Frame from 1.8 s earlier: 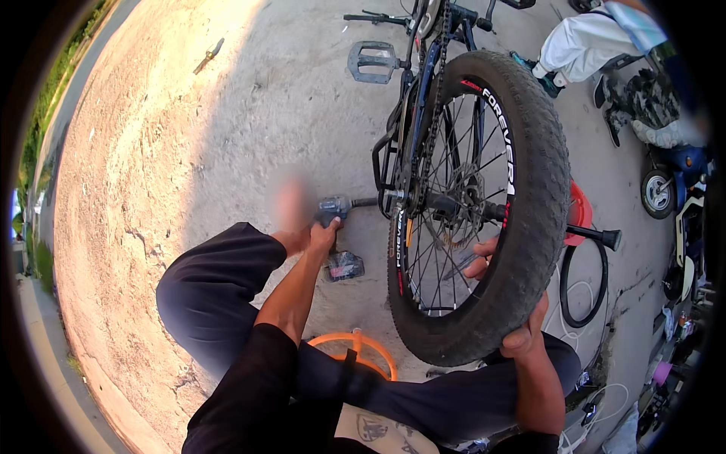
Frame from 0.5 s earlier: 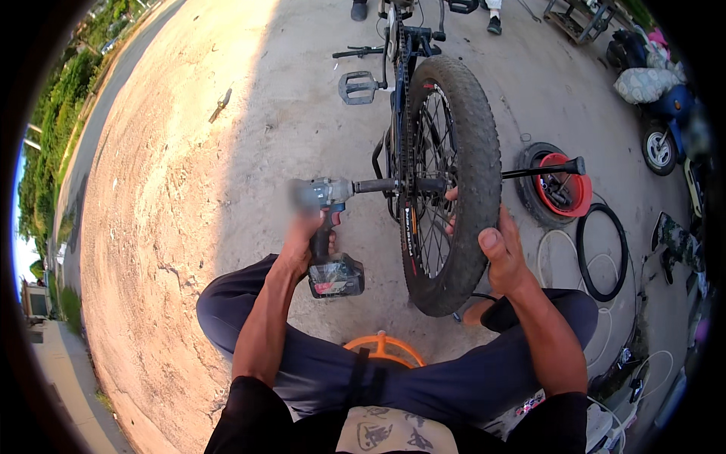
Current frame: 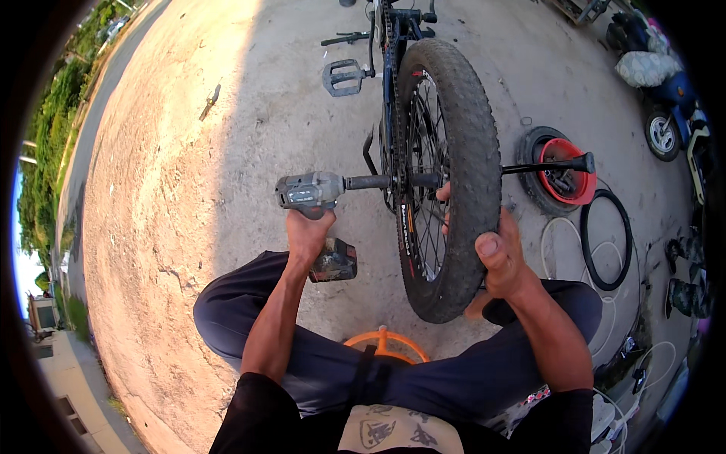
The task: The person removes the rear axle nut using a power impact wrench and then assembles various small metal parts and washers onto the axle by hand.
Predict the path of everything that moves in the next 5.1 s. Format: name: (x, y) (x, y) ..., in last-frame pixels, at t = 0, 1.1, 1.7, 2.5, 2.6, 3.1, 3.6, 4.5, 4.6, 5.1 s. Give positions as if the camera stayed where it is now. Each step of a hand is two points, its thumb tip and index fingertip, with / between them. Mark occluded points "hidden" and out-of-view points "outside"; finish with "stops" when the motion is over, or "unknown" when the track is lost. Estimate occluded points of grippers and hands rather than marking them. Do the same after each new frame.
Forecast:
cordless impact wrench: (318, 213) (316, 209) (300, 206) hidden hidden hidden hidden (345, 249) stops
fat-tire bicycle rear wheel: (446, 182) (445, 184) (443, 186) (462, 192) (465, 190) (464, 170) (419, 133) (429, 191) stops
small open-end spanner: hidden hidden hidden hidden hidden (521, 212) (477, 238) (384, 287) (373, 281) (380, 230)
left hand: (331, 211)/(324, 211) (333, 205)/(321, 205) (319, 205)/(305, 204) (344, 253)/(337, 256) (341, 262)/(333, 263) (401, 282)/(399, 261) (425, 238)/(430, 216) (384, 267)/(381, 264) (374, 257)/(369, 254) (397, 219)/(405, 212)
right hand: (490, 242)/(451, 191) (489, 228)/(452, 187) (474, 226)/(449, 179) (466, 208)/(429, 192) (465, 215)/(431, 184) (453, 310)/(456, 209) (420, 316)/(435, 240) (481, 257)/(484, 173) (491, 241)/(487, 169) (493, 249)/(481, 181)

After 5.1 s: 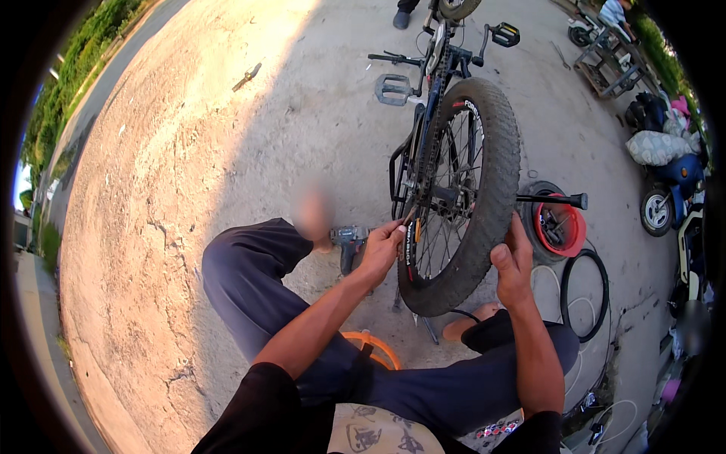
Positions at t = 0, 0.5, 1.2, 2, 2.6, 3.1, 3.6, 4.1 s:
small open-end spanner: (406, 219) (400, 210) (403, 201) (406, 194) (406, 200) (412, 202) (418, 193) hidden
left hand: (403, 228)/(411, 224) (401, 235)/(402, 230) (408, 213)/(410, 205) (406, 205)/(407, 196) (406, 215)/(405, 209) (407, 226)/(402, 219) (412, 217)/(402, 210) (422, 178)/(411, 178)
right hand: (500, 251)/(493, 202) (506, 265)/(484, 212) (510, 265)/(480, 210) (509, 254)/(478, 211) (511, 252)/(470, 218) (508, 252)/(468, 217) (500, 260)/(467, 220) (490, 254)/(469, 213)

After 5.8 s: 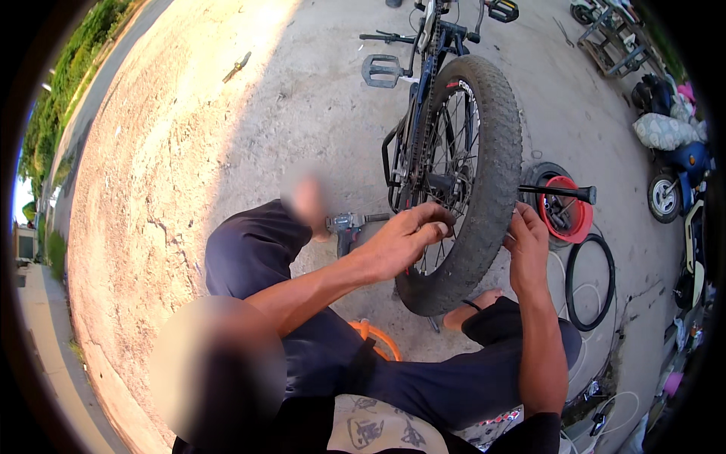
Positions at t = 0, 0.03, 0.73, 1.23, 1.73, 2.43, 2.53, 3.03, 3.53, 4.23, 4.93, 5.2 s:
cordless impact wrench: (346, 232) (346, 232) (346, 232) (346, 232) (346, 232) (349, 234) (351, 234) (353, 230) (322, 204) (333, 186) stops
small open-end spanner: (449, 229) (447, 231) hidden hidden (372, 289) (383, 294) stops
left hand: (439, 224)/(444, 223) (449, 233)/(452, 226) (470, 202)/(480, 217) (473, 206)/(481, 213) (390, 259)/(382, 262) (359, 236)/(354, 240) (359, 233)/(356, 241) (348, 220)/(347, 233) (315, 189)/(321, 202) (334, 190)/(326, 190) stops
right hand: (515, 207)/(502, 201) (513, 205)/(504, 200) (491, 204)/(485, 197) (492, 203)/(486, 197) (506, 207)/(508, 187) (531, 238)/(512, 214) (528, 237)/(508, 210) (522, 231)/(491, 187) (524, 237)/(490, 189) (478, 254)/(480, 187) (470, 248)/(479, 189) (467, 259)/(485, 196)

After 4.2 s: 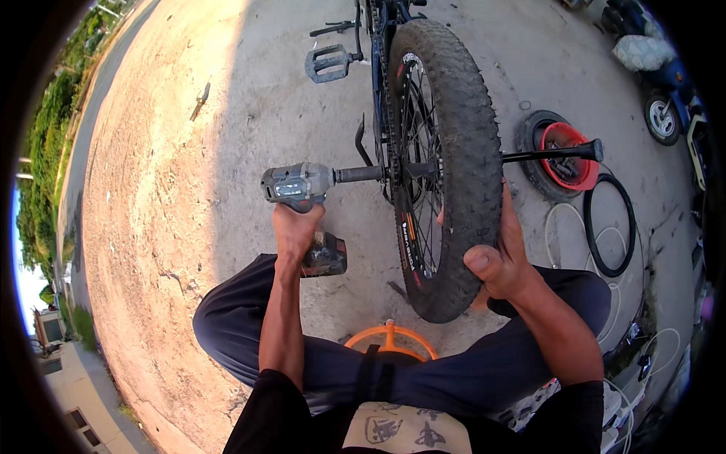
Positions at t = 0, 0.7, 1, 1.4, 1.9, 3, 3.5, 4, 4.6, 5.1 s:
cordless impact wrench: (306, 209) (305, 210) (306, 210) (307, 210) (310, 208) (311, 214) (321, 243) (346, 262) (392, 295) (392, 295)
fat-tire bicycle rear wheel: (444, 171) (441, 170) (445, 171) (440, 171) (444, 172) (438, 170) (395, 164) (399, 169) (407, 173) (449, 191)
left hand: (318, 204)/(310, 206) (318, 207)/(310, 206) (319, 207)/(311, 205) (323, 201)/(313, 209) (326, 202)/(316, 202) (324, 208)/(314, 208) (330, 231)/(327, 236) (371, 252)/(363, 250) (407, 293)/(366, 236) (444, 204)/(405, 139)
right hand: (470, 258)/(462, 169) (460, 251)/(461, 171) (461, 262)/(469, 177) (458, 325)/(457, 303) (489, 245)/(486, 233) (468, 307)/(470, 218) (436, 327)/(445, 288) (414, 324)/(421, 288) (540, 168)/(516, 158) (527, 155)/(522, 142)

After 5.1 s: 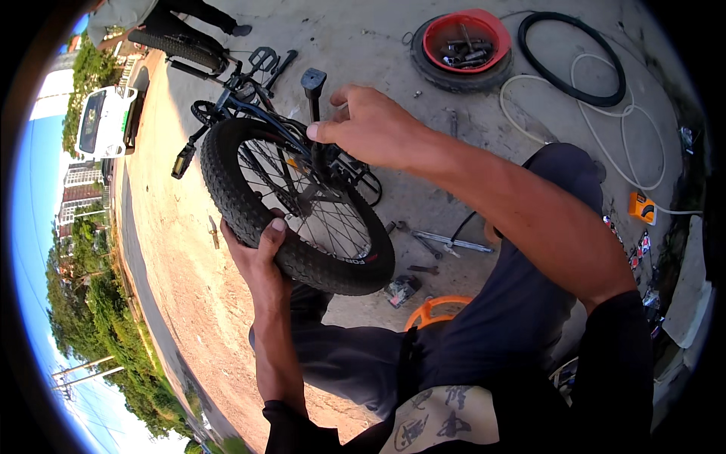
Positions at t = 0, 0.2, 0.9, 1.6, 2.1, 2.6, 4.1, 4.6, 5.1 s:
cordless impact wrench: (399, 289) (399, 289) (399, 289) (399, 289) (399, 289) (399, 289) (410, 256) (423, 198) (398, 197)
fat-tire bicycle rear wheel: (298, 204) (295, 208) (268, 234) (278, 235) (272, 234) (271, 236) (264, 233) (269, 231) (263, 230)
left hand: (282, 223)/(252, 202) (266, 219)/(249, 194) (250, 261)/(220, 244) (367, 322)/(328, 313) (290, 289)/(253, 302) (266, 282)/(237, 288) (238, 247)/(206, 246) (229, 243)/(203, 237) (227, 249)/(202, 243)
right hand: (314, 133)/(338, 110) (290, 153)/(316, 127) (284, 183)/(303, 193) (315, 199)/(317, 182) (340, 184)/(350, 170) (366, 180)/(374, 167) (399, 270)/(413, 241) (405, 209)/(410, 197) (379, 211)/(372, 203)

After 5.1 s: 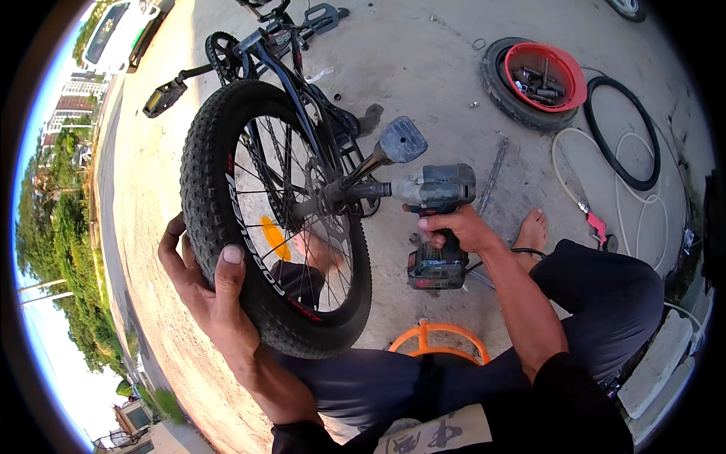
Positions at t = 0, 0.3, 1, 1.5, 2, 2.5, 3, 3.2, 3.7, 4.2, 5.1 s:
cordless impact wrench: (439, 213) (442, 208) (460, 183) (477, 236) (457, 202) (457, 215) (457, 228) stops
fat-tire bicycle rear wheel: (278, 215) (277, 209) (278, 213) (291, 225) (291, 225) (297, 231) (280, 247) (281, 247) (308, 216) (291, 213) (274, 217)
curved black metal derailleur guard: hidden hidden hidden (263, 200) (295, 166) (320, 177) (320, 170) (318, 173) hidden hidden hidden
left hand: (230, 246)/(186, 216) (237, 240)/(187, 211) (226, 253)/(185, 220) (247, 222)/(251, 212) (290, 181)/(292, 171) (298, 186)/(314, 191) (301, 179)/(318, 181) (301, 183)/(316, 183) (301, 189)/(311, 187) (246, 260)/(200, 189) (232, 284)/(217, 261)
right hand: (421, 225)/(410, 211) (425, 210)/(419, 208) (447, 198)/(438, 189) (469, 217)/(467, 220) (487, 188)/(479, 188) (386, 306)/(411, 201) (321, 304)/(333, 227) (321, 306)/(331, 227) (319, 311)/(336, 241) (416, 203)/(421, 190) (477, 136)/(475, 130)

